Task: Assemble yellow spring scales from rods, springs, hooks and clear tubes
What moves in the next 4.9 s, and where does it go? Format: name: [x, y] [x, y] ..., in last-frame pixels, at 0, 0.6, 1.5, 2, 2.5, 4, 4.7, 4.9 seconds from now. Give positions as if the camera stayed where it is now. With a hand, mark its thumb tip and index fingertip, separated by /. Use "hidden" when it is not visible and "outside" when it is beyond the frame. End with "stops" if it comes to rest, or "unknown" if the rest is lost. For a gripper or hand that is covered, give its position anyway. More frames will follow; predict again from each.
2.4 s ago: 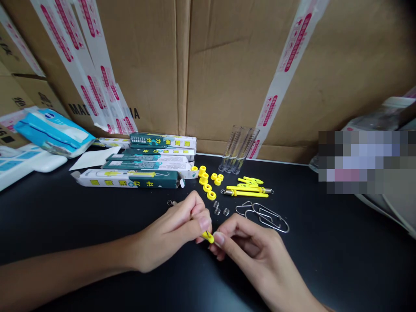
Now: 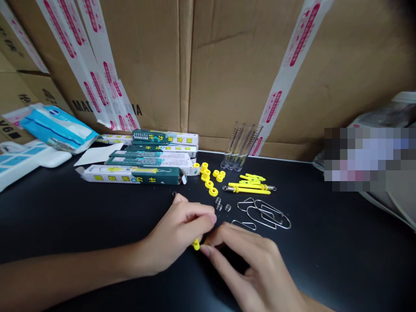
yellow rod with spring and collar: [196, 244] [191, 243] [202, 241] [202, 238] [202, 240] [206, 251] [208, 235] [210, 235]
metal wire hook: [202, 245] [193, 244] [207, 244] [207, 243] [207, 244] hidden [211, 231] [210, 232]
left hand: [215, 214]/[194, 235] [216, 216]/[198, 248] [204, 237]/[196, 222] [203, 232]/[193, 225] [205, 239]/[196, 231] [221, 224]/[201, 223] [209, 225]/[200, 219] [211, 234]/[203, 223]
right hand: [209, 245]/[207, 261] [194, 250]/[204, 267] [203, 241]/[218, 259] [204, 241]/[219, 256] [208, 247]/[210, 262] [215, 250]/[212, 274] [212, 240]/[211, 268] [212, 243]/[209, 267]

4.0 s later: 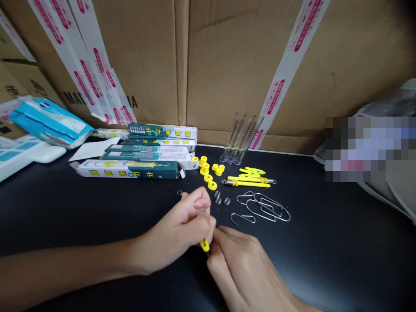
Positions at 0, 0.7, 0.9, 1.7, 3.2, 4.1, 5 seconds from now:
yellow rod with spring and collar: [204, 244] [206, 228] [208, 229] [205, 219] [207, 219] [216, 230] [208, 220]
metal wire hook: hidden [210, 225] [209, 226] [218, 220] [221, 218] [212, 218] [219, 230]
left hand: [219, 217]/[199, 217] [207, 219]/[198, 213] [209, 228]/[201, 216] [223, 225]/[212, 217] [228, 218]/[219, 229] [222, 209]/[209, 229] [209, 198]/[216, 212]
right hand: [213, 244]/[210, 267] [211, 234]/[209, 261] [210, 236]/[208, 260] [215, 226]/[226, 254] [224, 237]/[237, 266] [221, 239]/[236, 272] [223, 229]/[234, 262]

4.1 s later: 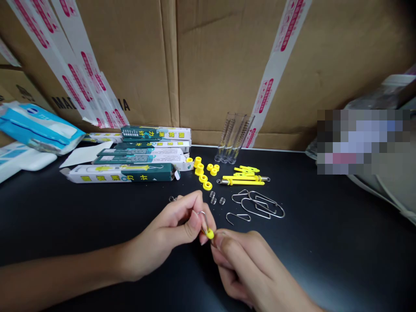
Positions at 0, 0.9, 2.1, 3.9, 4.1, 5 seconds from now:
yellow rod with spring and collar: [208, 231] [200, 222] [194, 226] [197, 204] [200, 204] [195, 204]
metal wire hook: [204, 219] [212, 231] [206, 244] [222, 216] stops
left hand: [212, 210]/[201, 231] [200, 200]/[208, 213] [214, 203]/[213, 212] [159, 234]/[209, 232] [191, 225]/[224, 239] [189, 197]/[194, 208]
right hand: [215, 240]/[230, 273] [217, 230]/[228, 262] [211, 237]/[230, 286] [231, 207]/[233, 235] [231, 206]/[233, 234] [232, 216]/[224, 218]

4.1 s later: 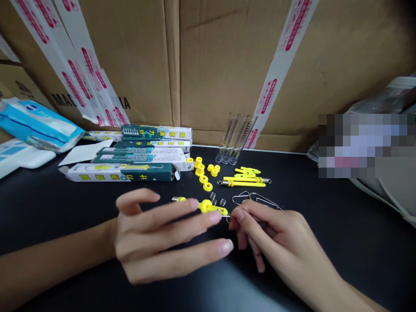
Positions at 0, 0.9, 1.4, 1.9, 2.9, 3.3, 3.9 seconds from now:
yellow rod with spring and collar: [201, 205] [195, 205] [195, 204] stops
metal wire hook: [226, 217] [223, 217] [217, 222] [219, 227] stops
left hand: [192, 227]/[225, 243] [189, 199]/[194, 210] [189, 196]/[196, 205] [187, 193]/[192, 204] [190, 190]/[194, 198] [186, 190]/[192, 202] [185, 188]/[190, 201]
right hand: [232, 209]/[233, 237] [233, 219]/[225, 221] [216, 232]/[219, 237] [214, 236]/[227, 247] [223, 238]/[235, 259] [217, 232]/[231, 249] [213, 231]/[210, 217]

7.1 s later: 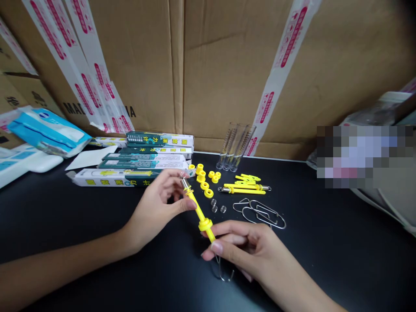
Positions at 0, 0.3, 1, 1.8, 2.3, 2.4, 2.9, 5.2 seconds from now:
yellow rod with spring and collar: [200, 212] [196, 210] [181, 208] [184, 215] [185, 230] [185, 234] [191, 224] [163, 195]
metal wire hook: [223, 271] [220, 265] [183, 247] [187, 250] [183, 253] [183, 253] [174, 251] hidden
left hand: [202, 202]/[187, 181] [198, 189]/[194, 186] [200, 187]/[194, 173] [202, 202]/[203, 185] [210, 225]/[215, 205] [210, 230]/[218, 209] [209, 230]/[215, 222] [201, 228]/[191, 243]
right hand: [203, 238]/[199, 242] [196, 248]/[198, 241] [220, 219]/[215, 234] [239, 199]/[235, 199] [228, 218]/[223, 199] [223, 225]/[220, 205] [227, 223]/[225, 224] [214, 298]/[205, 302]

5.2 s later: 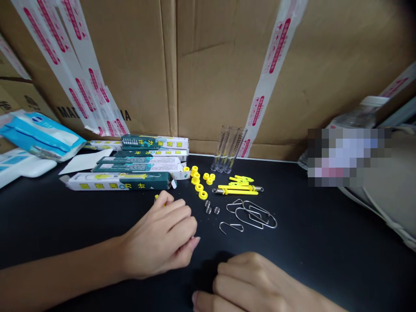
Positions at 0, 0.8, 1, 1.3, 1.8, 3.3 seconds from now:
yellow rod with spring and collar: [157, 198] [189, 217] [191, 224] [190, 219] [190, 223] [175, 214]
short yellow plastic hanger piece: hidden hidden [240, 178] [249, 166] [217, 215] [217, 221]
left hand: [194, 229]/[185, 244] [199, 220]/[194, 222] [204, 232]/[194, 226] [199, 222]/[193, 222] [203, 229]/[195, 227] [196, 214]/[198, 213]
right hand: [205, 297]/[198, 301] [248, 172]/[241, 173] [244, 175]/[242, 177] [250, 167]/[252, 169] [208, 220]/[209, 217] [207, 223]/[205, 220]

